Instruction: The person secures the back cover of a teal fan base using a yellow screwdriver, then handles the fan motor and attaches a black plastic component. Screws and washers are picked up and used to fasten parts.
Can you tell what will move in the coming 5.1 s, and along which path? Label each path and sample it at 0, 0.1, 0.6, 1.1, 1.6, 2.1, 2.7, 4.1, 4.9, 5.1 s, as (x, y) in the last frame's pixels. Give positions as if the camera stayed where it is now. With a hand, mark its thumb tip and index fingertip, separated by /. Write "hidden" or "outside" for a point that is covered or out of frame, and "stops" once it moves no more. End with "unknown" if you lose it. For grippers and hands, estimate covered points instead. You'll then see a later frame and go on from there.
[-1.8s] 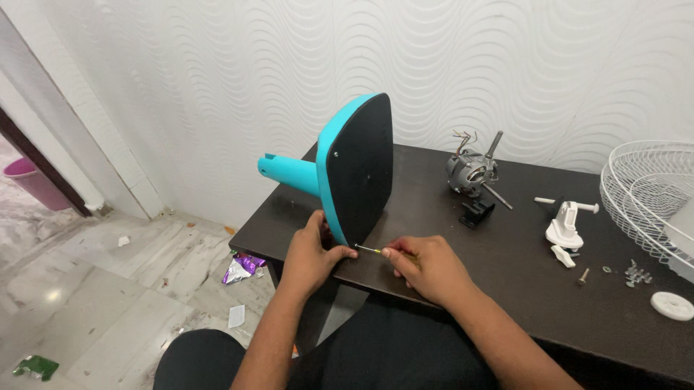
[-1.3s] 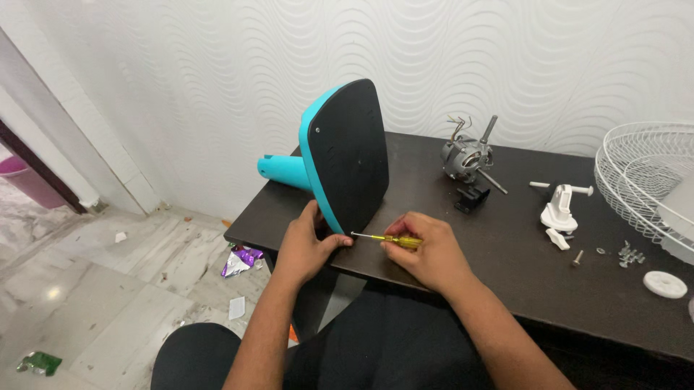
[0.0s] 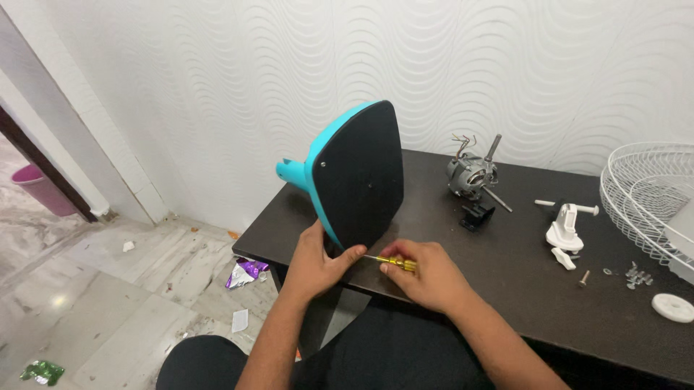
teal fan base with black cover: (354, 175) (351, 179) (352, 178) (357, 187) (339, 190) (334, 195) (336, 191) stops
yellow screwdriver: (395, 262) (389, 264) (373, 268) (370, 277) (453, 264) (471, 278) stops
left hand: (365, 247)/(348, 218) (359, 234)/(340, 225) (351, 226)/(334, 230) (353, 239)/(337, 235) (347, 241)/(319, 253) (340, 241)/(321, 253) (346, 238)/(322, 245) (348, 238)/(319, 250) (348, 237)/(327, 235) (347, 238)/(325, 234)
right hand: (382, 266)/(385, 258) (379, 269)/(377, 259) (369, 268)/(372, 280) (366, 269)/(361, 286) (465, 271)/(466, 256) (659, 292)/(664, 279) (652, 300)/(652, 287) (648, 293)/(651, 281) (641, 291)/(643, 284) (642, 290)/(646, 283)

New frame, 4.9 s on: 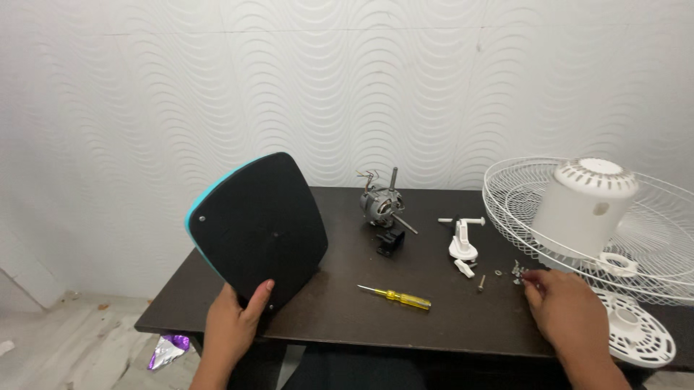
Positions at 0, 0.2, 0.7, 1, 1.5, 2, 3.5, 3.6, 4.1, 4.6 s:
left hand: (269, 281)/(251, 282) (269, 282)/(248, 281) (269, 283)/(249, 301) (270, 283)/(247, 302) (271, 282)/(249, 296) (270, 283)/(249, 305) (266, 282)/(247, 282) (264, 279)/(250, 280) (266, 280)/(254, 283) (267, 283)/(259, 289)
right hand: (526, 283)/(527, 277) (526, 282)/(529, 275) (529, 290)/(536, 280) (528, 290)/(534, 281) (523, 289)/(535, 287) (521, 292)/(535, 291) (518, 303)/(537, 303) (520, 292)/(531, 290) (528, 287)/(536, 284) (520, 294)/(520, 291)

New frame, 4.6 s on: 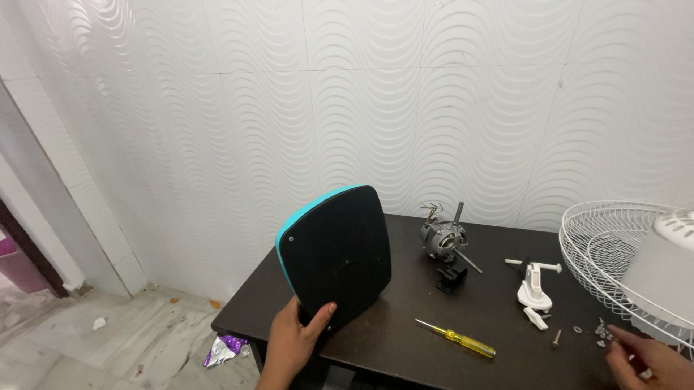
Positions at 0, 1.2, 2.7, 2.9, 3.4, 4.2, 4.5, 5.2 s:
teal fan base with black cover: (335, 258) (344, 261) (336, 259) (336, 261) (329, 267) (307, 289) (309, 295) (329, 294)
small metal screw: (611, 339) (404, 264) (387, 291) (389, 285) (383, 291) (382, 288) (385, 285) (393, 283)
left hand: (335, 303)/(324, 307) (331, 302)/(325, 294) (325, 296)/(324, 293) (338, 302)/(323, 295) (287, 288)/(245, 265) (261, 281)/(221, 256) (296, 246)/(271, 212) (367, 273)/(372, 237)
right hand: (607, 355)/(607, 352) (405, 270)/(406, 264) (388, 294)/(388, 295) (391, 292)/(391, 293) (388, 294)/(389, 293) (385, 294)/(386, 289) (389, 291)/(387, 282) (395, 285)/(397, 279)

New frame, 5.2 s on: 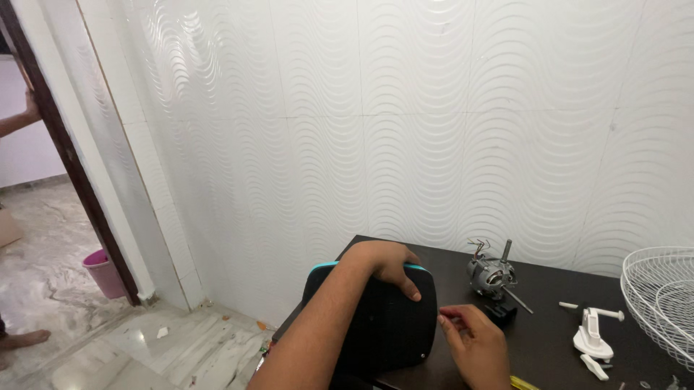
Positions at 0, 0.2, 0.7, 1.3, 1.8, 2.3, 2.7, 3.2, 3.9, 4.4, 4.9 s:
small metal screw: (438, 314) (440, 311) (441, 310) (447, 290) (437, 276) stops
left hand: (413, 302)/(417, 266) (415, 300)/(418, 267) (415, 298)/(417, 266) (421, 301)/(423, 271) (423, 298)/(429, 267) (422, 292)/(439, 266) stops
right hand: (440, 316)/(443, 310) (444, 315)/(445, 309) (445, 317)/(446, 307) (453, 297)/(455, 288) (439, 280)/(442, 270) (437, 277)/(441, 271) (433, 276)/(439, 272) (433, 279)/(435, 271) (430, 275)/(438, 275) (430, 277)/(437, 274) (432, 281)/(438, 274)

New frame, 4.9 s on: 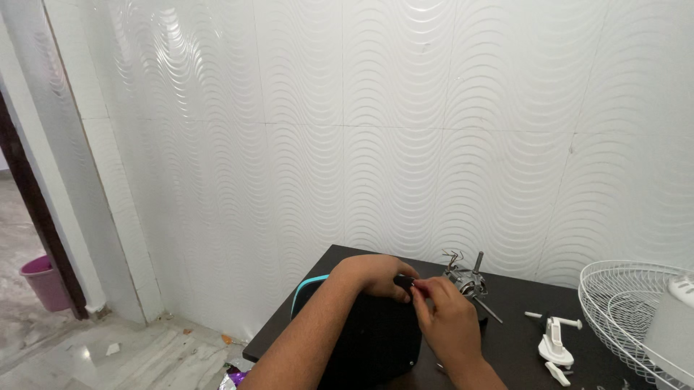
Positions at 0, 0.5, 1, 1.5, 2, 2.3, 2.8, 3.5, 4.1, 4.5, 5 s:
yellow screwdriver: (440, 367) (440, 367) (440, 367) (467, 332) (446, 304) (438, 304) (439, 305) (436, 301) (436, 294) (444, 298) (443, 301)
right hand: (413, 289)/(418, 283) (414, 286)/(422, 286) (474, 364)/(480, 345) (462, 340)/(469, 328) (437, 306)/(445, 290) (437, 310)/(440, 293) (438, 310)/(438, 293) (437, 302)/(452, 288) (445, 280)/(455, 277) (437, 293)/(450, 290) (449, 303)/(458, 290)

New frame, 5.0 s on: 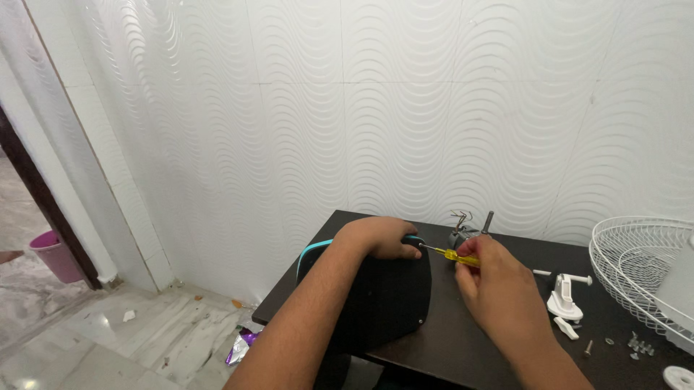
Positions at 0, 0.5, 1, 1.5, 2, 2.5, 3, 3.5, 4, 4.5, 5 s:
yellow screwdriver: (455, 257) (451, 257) (453, 256) (447, 257) (450, 258) (457, 257) (443, 258) (436, 249) (438, 247) (428, 241) (425, 245)
left hand: (417, 258)/(413, 233) (417, 260)/(415, 241) (412, 266)/(408, 239) (408, 276)/(409, 234) (408, 273)/(392, 251) (411, 273)/(398, 249) (411, 275)/(398, 255) (414, 273)/(399, 252) (415, 272)/(401, 247) (408, 269)/(393, 247) (403, 273)/(389, 250)
right hand: (457, 262)/(466, 249) (447, 261)/(463, 248) (446, 264)/(456, 245) (437, 264)/(445, 248) (432, 257)/(445, 249) (441, 252)/(455, 255) (443, 253)/(452, 260) (446, 268)/(443, 250) (441, 253)/(446, 252) (433, 240)/(437, 255) (439, 260)/(438, 250)

